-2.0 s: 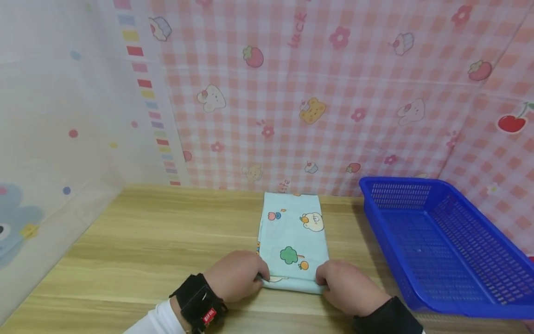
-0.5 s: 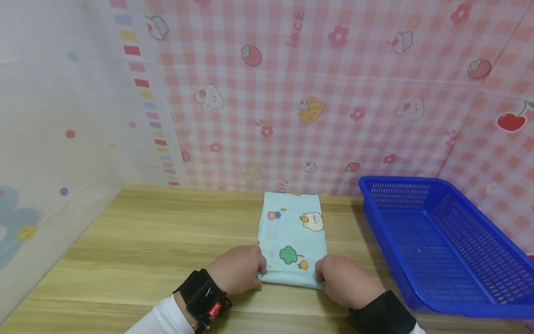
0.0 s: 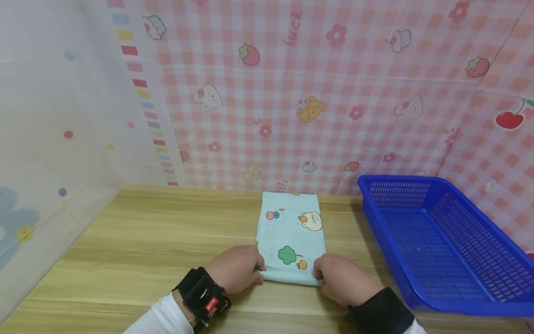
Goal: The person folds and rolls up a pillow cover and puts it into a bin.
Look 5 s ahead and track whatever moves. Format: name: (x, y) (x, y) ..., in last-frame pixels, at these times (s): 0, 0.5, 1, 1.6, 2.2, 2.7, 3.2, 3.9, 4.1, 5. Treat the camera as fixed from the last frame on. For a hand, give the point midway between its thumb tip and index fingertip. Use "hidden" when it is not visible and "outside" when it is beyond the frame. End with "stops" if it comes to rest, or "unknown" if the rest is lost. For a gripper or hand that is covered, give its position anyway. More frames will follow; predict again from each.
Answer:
left hand: (262, 275) (263, 266) (260, 262) (262, 260) (261, 259) (261, 264) (260, 261) (258, 263) (258, 264) (260, 260)
right hand: (318, 278) (316, 271) (315, 268) (315, 267) (314, 266) (314, 266) (313, 268) (312, 272) (311, 273) (311, 267)

